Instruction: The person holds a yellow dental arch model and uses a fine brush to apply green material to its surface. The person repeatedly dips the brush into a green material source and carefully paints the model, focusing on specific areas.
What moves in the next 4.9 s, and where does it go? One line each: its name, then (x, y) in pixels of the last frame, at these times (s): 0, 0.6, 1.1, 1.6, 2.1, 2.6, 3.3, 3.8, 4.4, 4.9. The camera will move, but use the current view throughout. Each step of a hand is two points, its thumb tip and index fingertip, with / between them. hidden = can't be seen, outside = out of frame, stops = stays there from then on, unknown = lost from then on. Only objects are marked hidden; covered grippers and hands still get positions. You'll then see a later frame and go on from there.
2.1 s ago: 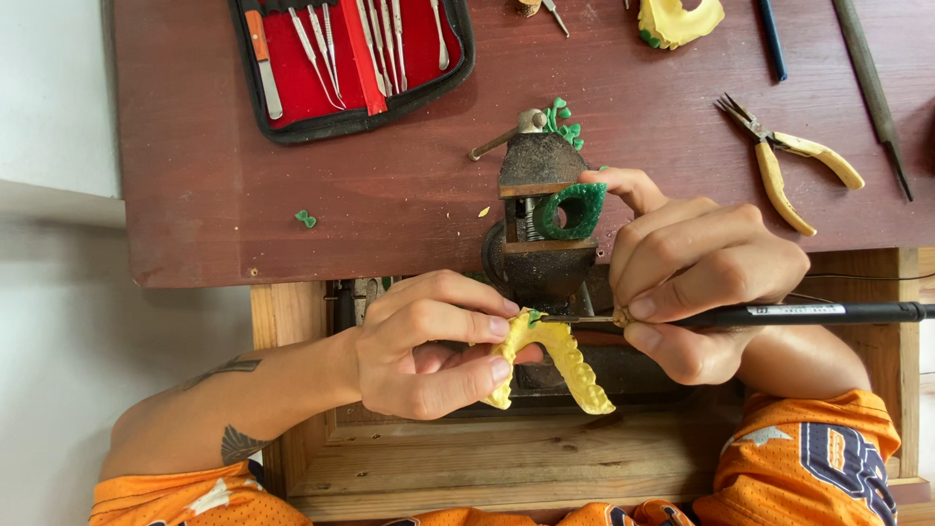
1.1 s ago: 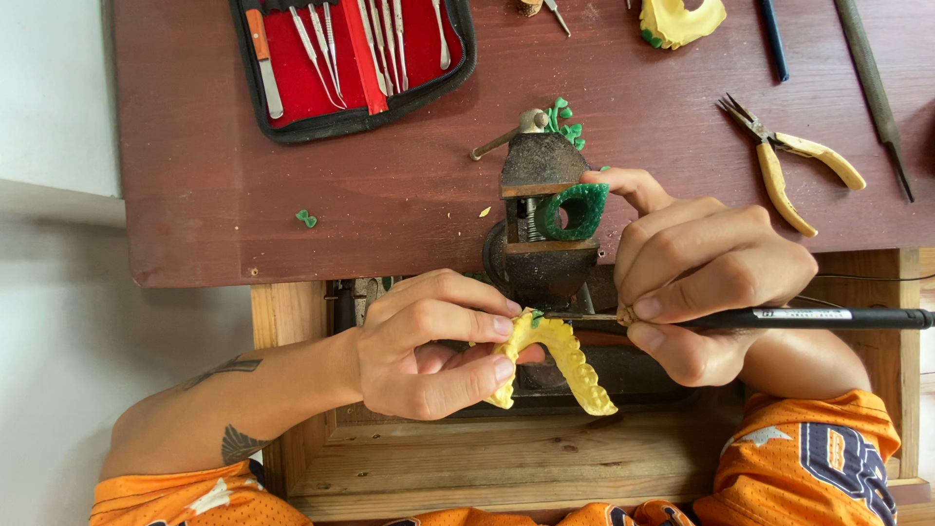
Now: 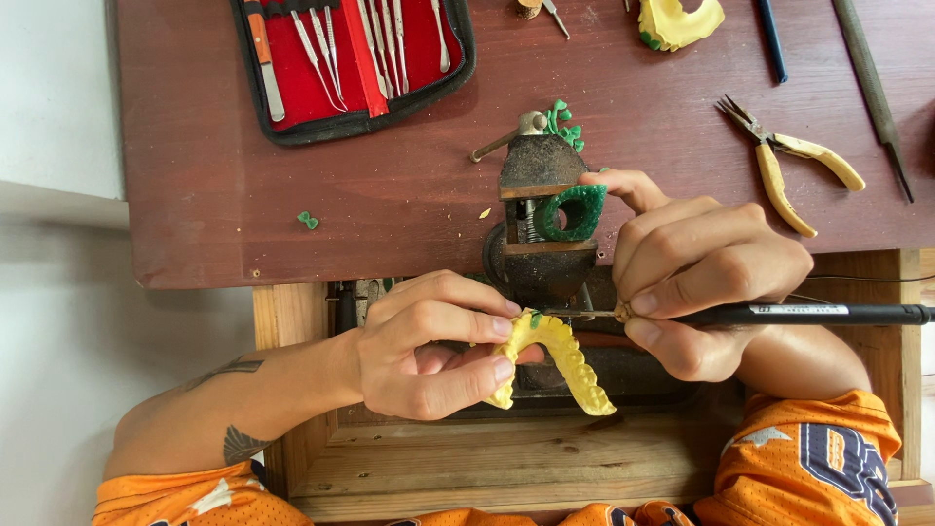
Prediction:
dark corded wax pen with brass tip: (741, 314) (767, 275) (791, 185) stops
left hand: (535, 343)/(504, 367) (530, 343)/(506, 368) (528, 345)/(502, 365) (514, 345)/(506, 342) (525, 345)/(507, 342) (538, 354)/(513, 329) (536, 351)/(517, 327) (535, 352)/(514, 325) (532, 359)/(503, 336) (530, 356)/(503, 333)
right hand: (629, 314)/(656, 314) (681, 287)/(707, 269) (723, 208)/(736, 186) (711, 193)/(733, 175) stops

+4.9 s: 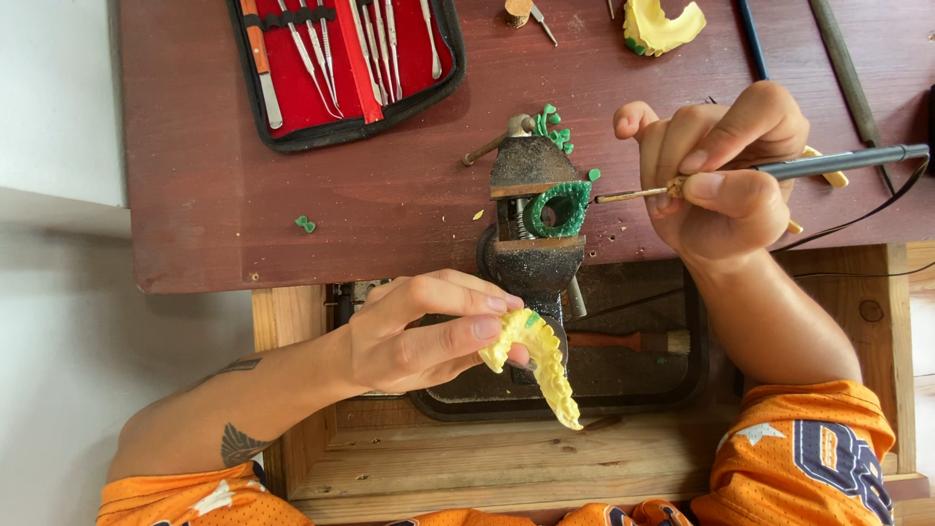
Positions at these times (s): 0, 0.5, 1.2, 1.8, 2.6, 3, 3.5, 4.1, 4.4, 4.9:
dark corded wax pen with brass tip: (767, 172) (771, 173) (731, 286) (732, 275) (729, 270) (729, 267) (728, 263) stops
left hand: (522, 350)/(494, 325) (515, 346)/(493, 323) (516, 335)/(494, 325) (514, 337)/(492, 324) (510, 327)/(493, 323) (508, 327)/(492, 326) (504, 327)/(492, 327) (494, 325)/(492, 326) (482, 333)/(499, 305) (481, 332)/(501, 305)
right hand: (688, 184)/(710, 170) (699, 185)/(716, 169) (629, 305)/(647, 297) (627, 299)/(647, 290) (617, 293)/(644, 288) (616, 291)/(641, 286) (619, 291)/(644, 283) stops

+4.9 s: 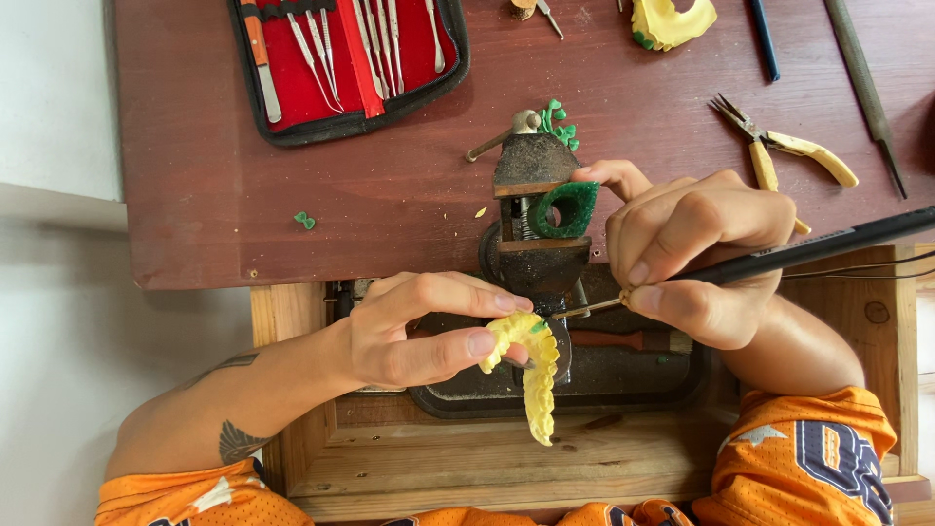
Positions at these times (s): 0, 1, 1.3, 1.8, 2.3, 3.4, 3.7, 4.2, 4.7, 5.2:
left hand: (485, 335)/(505, 308) (492, 329)/(495, 332) (490, 332)/(499, 330) (488, 331)/(499, 328) (488, 330)/(496, 332) (508, 330)/(492, 337) (505, 331)/(490, 337) (489, 336)/(492, 337) stops

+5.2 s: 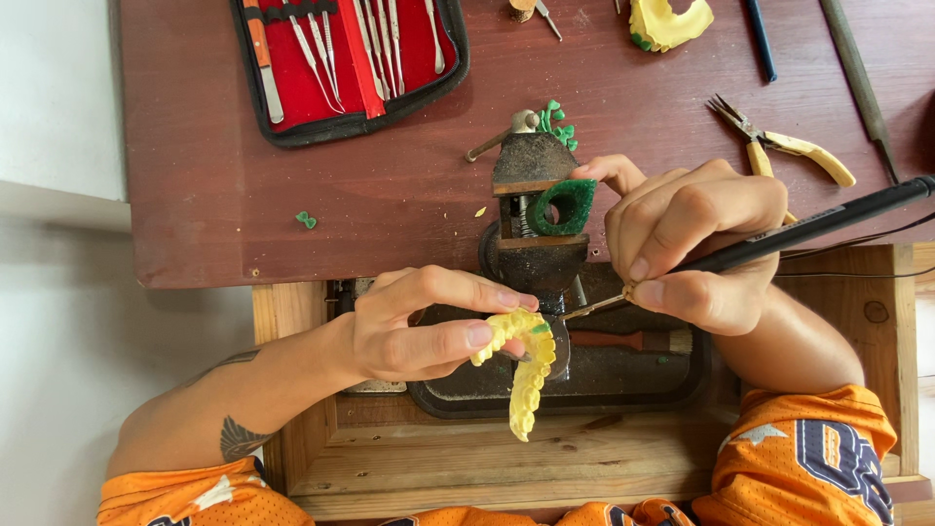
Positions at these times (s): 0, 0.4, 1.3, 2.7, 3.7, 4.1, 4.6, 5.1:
dark corded wax pen with brass tip: (751, 248) (753, 247) (753, 239) (767, 210) (777, 156) stops
left hand: (490, 329)/(488, 333) (491, 331)/(489, 333) (490, 331)/(483, 328) (508, 345)/(489, 328) (491, 347)/(511, 321) (481, 333)/(517, 322) (497, 326)/(522, 327) (494, 339)/(513, 335)
right hand: (628, 291)/(653, 278) (631, 291)/(650, 277) (634, 292)/(653, 275) (676, 261)/(681, 240) (706, 170)/(722, 152) stops

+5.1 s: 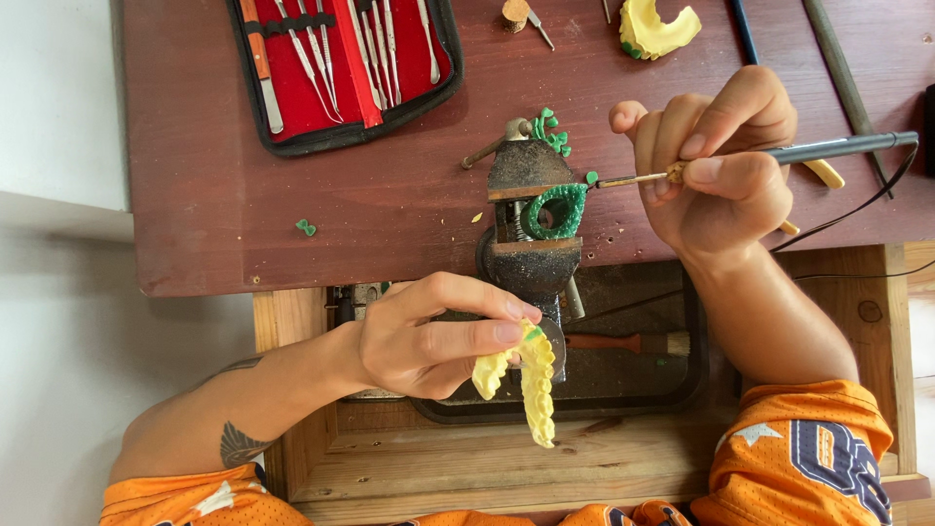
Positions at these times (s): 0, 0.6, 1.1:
left hand: (491, 340)/(509, 336) (492, 338)/(503, 317) (493, 335)/(504, 307)

